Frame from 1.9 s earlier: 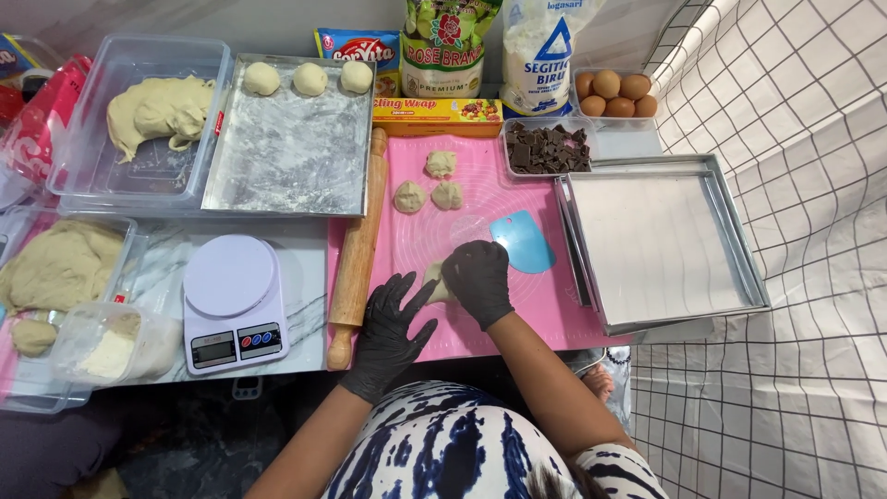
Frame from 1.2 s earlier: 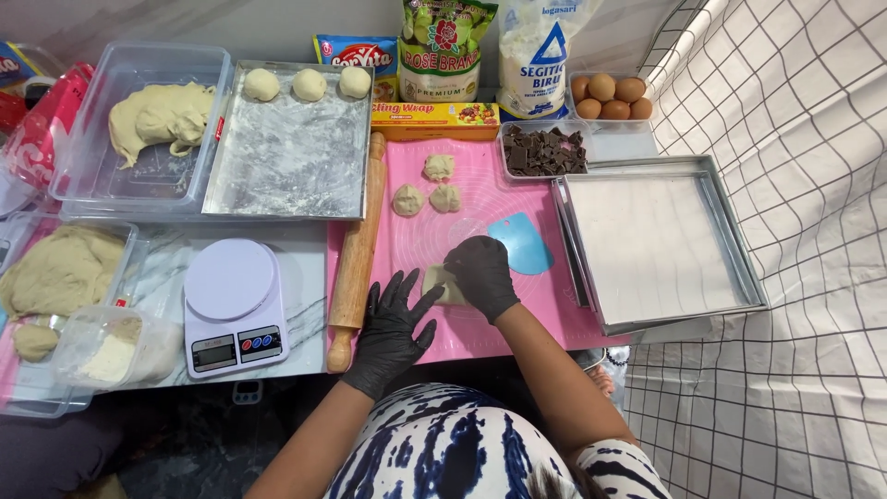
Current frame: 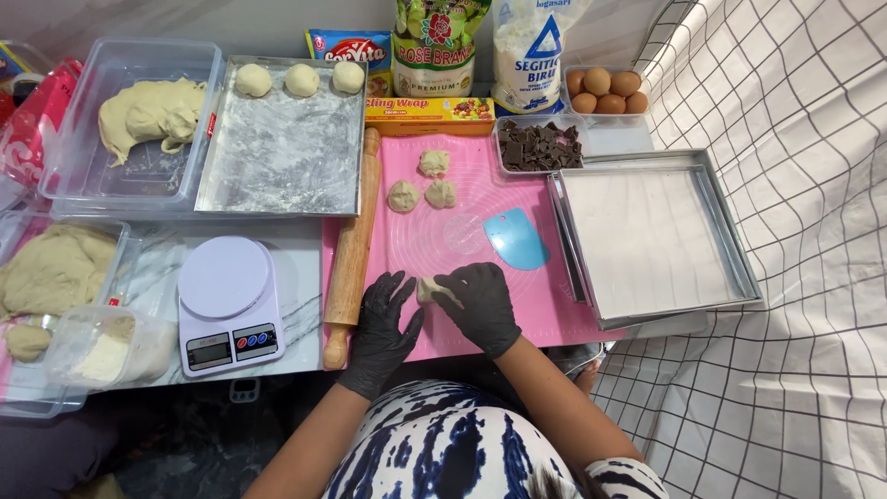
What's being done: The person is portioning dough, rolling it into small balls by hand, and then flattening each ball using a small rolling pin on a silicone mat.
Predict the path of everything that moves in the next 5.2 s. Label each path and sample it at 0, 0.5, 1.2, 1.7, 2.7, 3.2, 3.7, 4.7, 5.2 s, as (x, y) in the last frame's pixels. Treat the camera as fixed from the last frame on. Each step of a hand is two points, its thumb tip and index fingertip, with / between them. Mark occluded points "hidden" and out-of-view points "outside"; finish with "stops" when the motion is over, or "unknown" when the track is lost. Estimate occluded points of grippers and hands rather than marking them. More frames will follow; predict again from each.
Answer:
small pale dough piece: (432, 291) (430, 291) (427, 291) (437, 288) (448, 289) (454, 290) (452, 288) (438, 294) (444, 294)
left hand: (419, 311)/(415, 280) (408, 314)/(414, 282) (415, 313)/(418, 282) (417, 309)/(424, 279) (426, 322)/(444, 294) (427, 321)/(447, 295) (428, 323)/(446, 295) (430, 318)/(435, 294) (431, 312)/(434, 289)
right hand: (435, 296)/(437, 277) (417, 286)/(427, 295) (412, 298)/(427, 283) (443, 299)/(449, 289) (444, 299)/(450, 280) (461, 297)/(467, 280) (448, 304)/(463, 263) (436, 295)/(433, 281) (444, 289)/(441, 276)

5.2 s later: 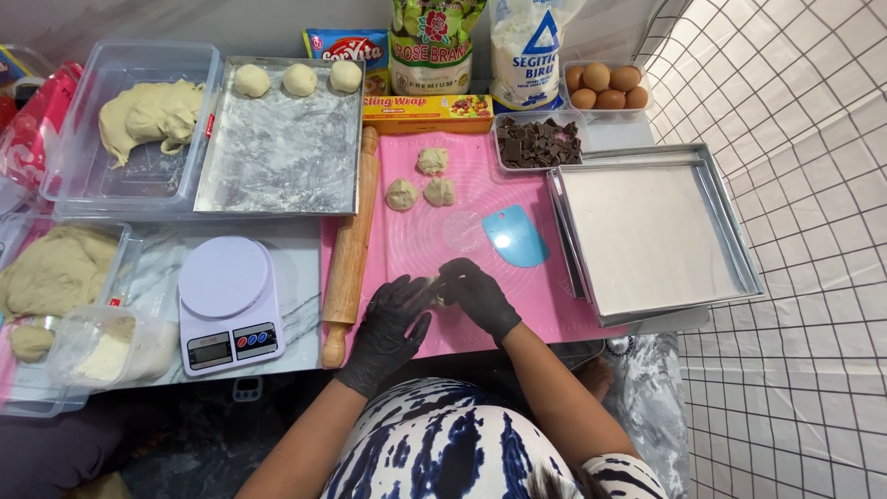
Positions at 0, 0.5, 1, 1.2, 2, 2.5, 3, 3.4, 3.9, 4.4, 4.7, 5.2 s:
small pale dough piece: (441, 292) (442, 288) (435, 282) (431, 280) (477, 264) (437, 302) (428, 300) (440, 304) (428, 302) (435, 315) (435, 314) (423, 314)
left hand: (428, 311)/(430, 287) (427, 314)/(435, 290) (422, 320)/(426, 295) (417, 307)/(413, 287) (417, 305)/(411, 281) (432, 306)/(423, 276) (421, 317)/(408, 291) (431, 318)/(423, 292) (419, 308)/(410, 281) (423, 309)/(420, 288) (418, 304)/(418, 293) (411, 298)/(425, 278)
right hand: (442, 287)/(439, 274) (454, 278)/(460, 263) (427, 300)/(424, 285) (428, 300)/(424, 278) (493, 263)/(484, 249) (445, 321)/(449, 276) (444, 307)/(447, 282) (455, 301)/(459, 286) (439, 310)/(445, 287) (428, 338)/(442, 285) (436, 323)/(442, 296) (424, 329)/(420, 291)

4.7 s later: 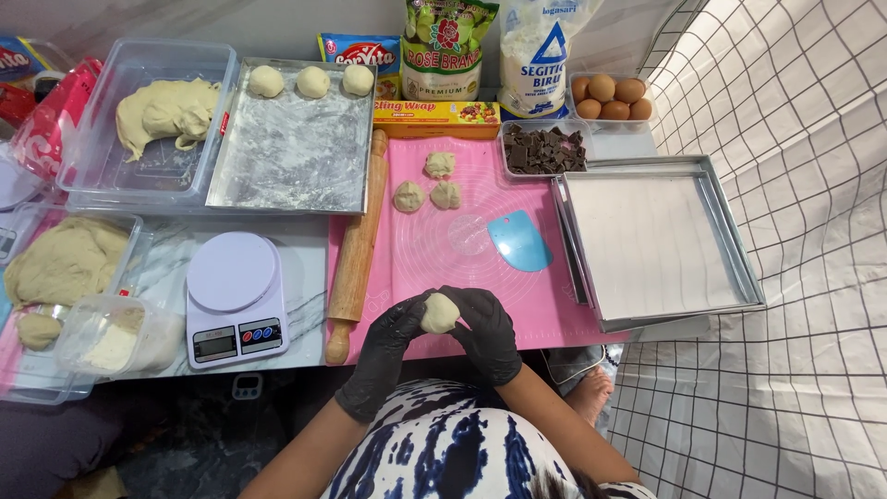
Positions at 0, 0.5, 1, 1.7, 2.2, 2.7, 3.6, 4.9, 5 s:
small pale dough piece: (439, 313) (428, 312) (432, 316) (429, 330) (424, 329) (411, 326) (422, 332) stops
left hand: (423, 303)/(423, 292) (418, 293)/(431, 276) (419, 297)/(434, 283) (417, 295)/(442, 294) (417, 294)/(447, 292) (401, 293)/(435, 284) (433, 337)/(419, 293) (417, 290)/(454, 290) (422, 283)/(452, 290)
right hand: (440, 322)/(447, 295) (428, 327)/(425, 289) (423, 349)/(431, 284) (415, 336)/(422, 302) (414, 337)/(422, 307) (409, 356)/(423, 286) (420, 334)/(419, 315) (440, 310)/(437, 277) (433, 304)/(426, 270)

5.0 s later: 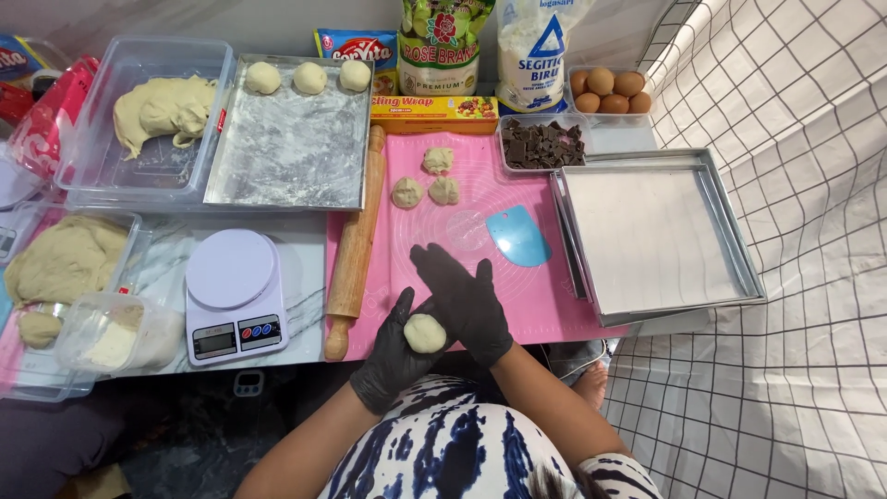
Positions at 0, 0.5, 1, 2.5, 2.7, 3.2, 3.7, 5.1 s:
small pale dough piece: (424, 333) (432, 328) (441, 322) (444, 318) (430, 318) (435, 316) hidden (429, 332)
left hand: (418, 279)/(448, 285) (431, 273)/(433, 305) (422, 283)/(450, 290) (427, 295)/(444, 276) (400, 271)/(429, 253) (410, 277)/(445, 268) (414, 280)/(448, 274) (410, 271)/(461, 292)
right hand: (431, 300)/(424, 266) (425, 296)/(405, 264) (462, 282)/(444, 256) (482, 271)/(462, 230) (460, 280)/(437, 244) (432, 271)/(434, 239) (394, 316)/(394, 268) (433, 324)/(433, 304)

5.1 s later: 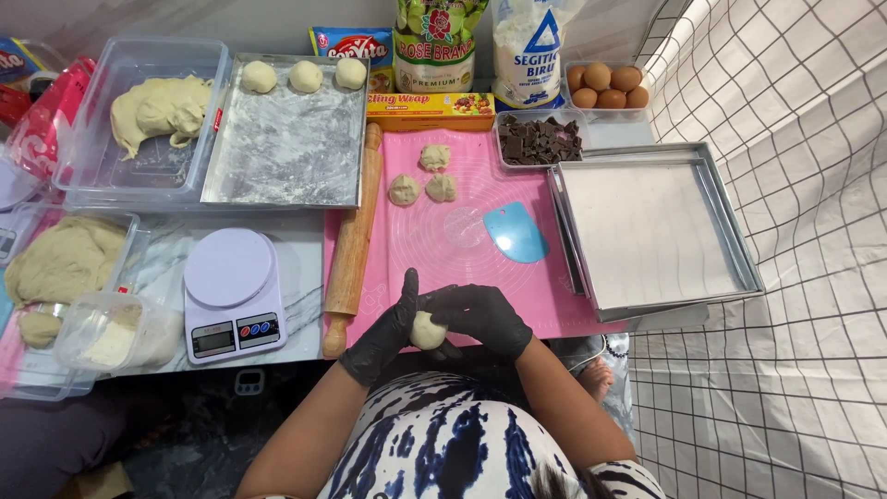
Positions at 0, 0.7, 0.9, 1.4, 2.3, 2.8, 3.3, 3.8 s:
small pale dough piece: (428, 330) (419, 330) (414, 319) (415, 322) (406, 318) (410, 327) (428, 300) (414, 311)
left hand: (408, 269)/(460, 289) (398, 266)/(428, 272) (375, 265)/(406, 256) (370, 262)/(405, 240) (358, 267)/(396, 242) (370, 267)/(401, 246) (351, 267)/(387, 238) (377, 271)/(413, 248)
right hand: (431, 321)/(431, 301) (424, 320)/(425, 301) (422, 323)/(426, 301) (425, 310)/(426, 299) (423, 319)/(424, 301) (410, 321)/(405, 302) (431, 300)/(432, 274) (430, 312)/(430, 296)

